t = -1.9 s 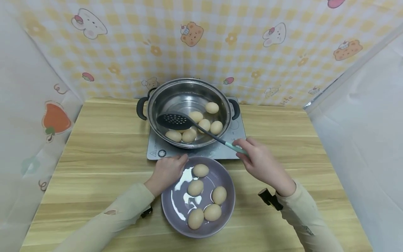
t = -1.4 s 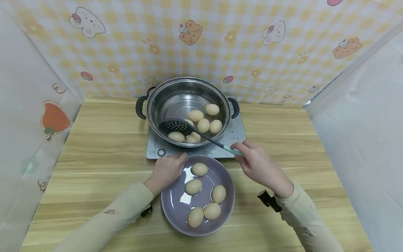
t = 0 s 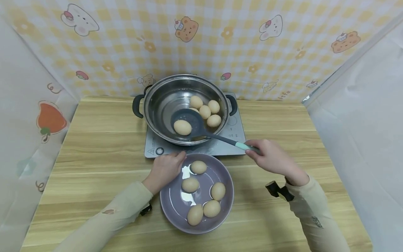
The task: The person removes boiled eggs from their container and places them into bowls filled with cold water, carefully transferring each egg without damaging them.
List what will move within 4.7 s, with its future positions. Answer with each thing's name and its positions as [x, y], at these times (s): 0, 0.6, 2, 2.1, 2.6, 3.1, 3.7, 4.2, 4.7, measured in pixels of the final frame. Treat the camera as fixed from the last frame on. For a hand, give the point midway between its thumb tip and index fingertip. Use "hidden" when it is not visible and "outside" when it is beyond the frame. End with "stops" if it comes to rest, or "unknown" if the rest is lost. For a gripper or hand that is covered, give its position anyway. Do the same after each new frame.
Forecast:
gray slotted spoon with mint band: [213, 137] [234, 144] [246, 174] [246, 173] [246, 171] [246, 151] [226, 122] [224, 130] [220, 133]
light brown egg: [183, 127] [203, 136] [217, 177] [217, 176] [205, 179] [196, 187] stops
light brown egg: [200, 133] [200, 133] [200, 133] [200, 133] [200, 133] [200, 133] [200, 133] [200, 133] [187, 137]
right hand: [243, 152] [277, 167] [287, 196] [287, 196] [290, 193] [292, 176] [262, 141] [259, 143] [255, 148]

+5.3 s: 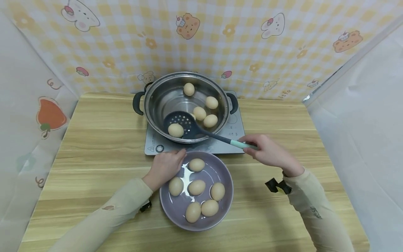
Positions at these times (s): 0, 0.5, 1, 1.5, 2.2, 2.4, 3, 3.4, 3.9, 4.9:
gray slotted spoon with mint band: [207, 133] [206, 134] [211, 132] [227, 134] [253, 169] [253, 174] [246, 178] [244, 176] [244, 174] [241, 123]
light brown egg: [176, 130] [171, 126] [173, 120] [191, 121] [215, 160] [216, 168] [213, 181] [212, 182] [198, 181] [198, 181]
right hand: [239, 148] [237, 145] [242, 144] [268, 152] [298, 193] [297, 198] [286, 198] [285, 197] [287, 195] [282, 148]

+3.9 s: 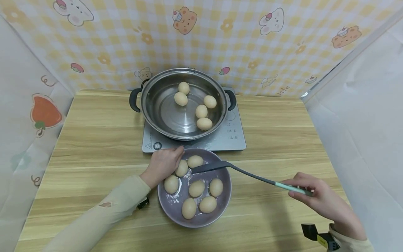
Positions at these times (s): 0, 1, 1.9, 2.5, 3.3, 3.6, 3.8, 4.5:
gray slotted spoon with mint band: [242, 172] [239, 120] [227, 118] [222, 127] [215, 129] [215, 129] [217, 129] [234, 135]
light brown egg: [204, 124] [204, 124] [204, 124] [195, 129] [184, 129] [186, 123] [187, 123] [202, 128]
right hand: [285, 192] [280, 145] [261, 135] [257, 139] [249, 144] [249, 143] [251, 143] [276, 155]

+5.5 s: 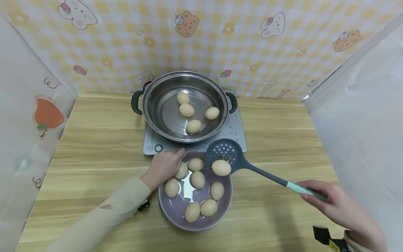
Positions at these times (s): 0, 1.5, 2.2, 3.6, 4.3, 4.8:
gray slotted spoon with mint band: [254, 169] [246, 158] [226, 119] [212, 133] [218, 131] [238, 153]
light brown egg: [221, 167] [209, 170] stops
light brown egg: [194, 126] [194, 126] [194, 126] [182, 131] [188, 127] [205, 150]
right hand: [297, 194] [293, 181] [267, 142] [246, 145] [255, 145] [284, 172]

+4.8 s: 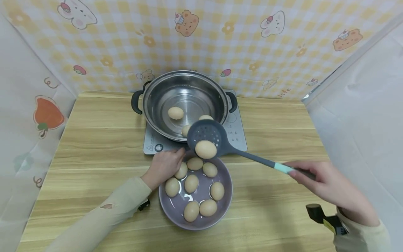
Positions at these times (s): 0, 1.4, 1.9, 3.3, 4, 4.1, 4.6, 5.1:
gray slotted spoon with mint band: [238, 152] [238, 168] [223, 126] [209, 134] [214, 133] [216, 135] [236, 156] [233, 169]
light brown egg: [205, 149] [204, 185] stops
light brown egg: [187, 130] [187, 130] [187, 130] [178, 130] [182, 126] [183, 127] [201, 153] [200, 172]
right hand: [284, 171] [281, 189] [263, 152] [242, 149] [251, 149] [256, 151] [282, 179] [277, 191]

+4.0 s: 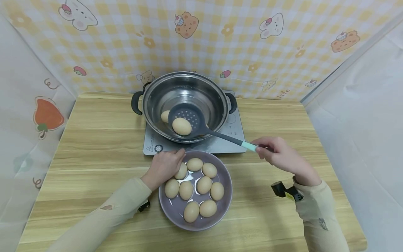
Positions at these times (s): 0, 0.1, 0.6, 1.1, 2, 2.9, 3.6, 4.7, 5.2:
gray slotted spoon with mint band: [213, 134] [216, 135] [236, 156] [233, 170] [228, 169] [221, 123] [217, 131] [213, 133] [230, 138]
light brown egg: [182, 126] [184, 127] [200, 153] [200, 172] [193, 179] stops
light brown egg: [204, 126] [204, 126] [204, 126] [204, 126] [204, 126] [204, 126] [188, 134] [183, 126] [200, 131]
right hand: [251, 149] [256, 152] [282, 179] [277, 191] [271, 189] [259, 145] [253, 147] [248, 146] [273, 157]

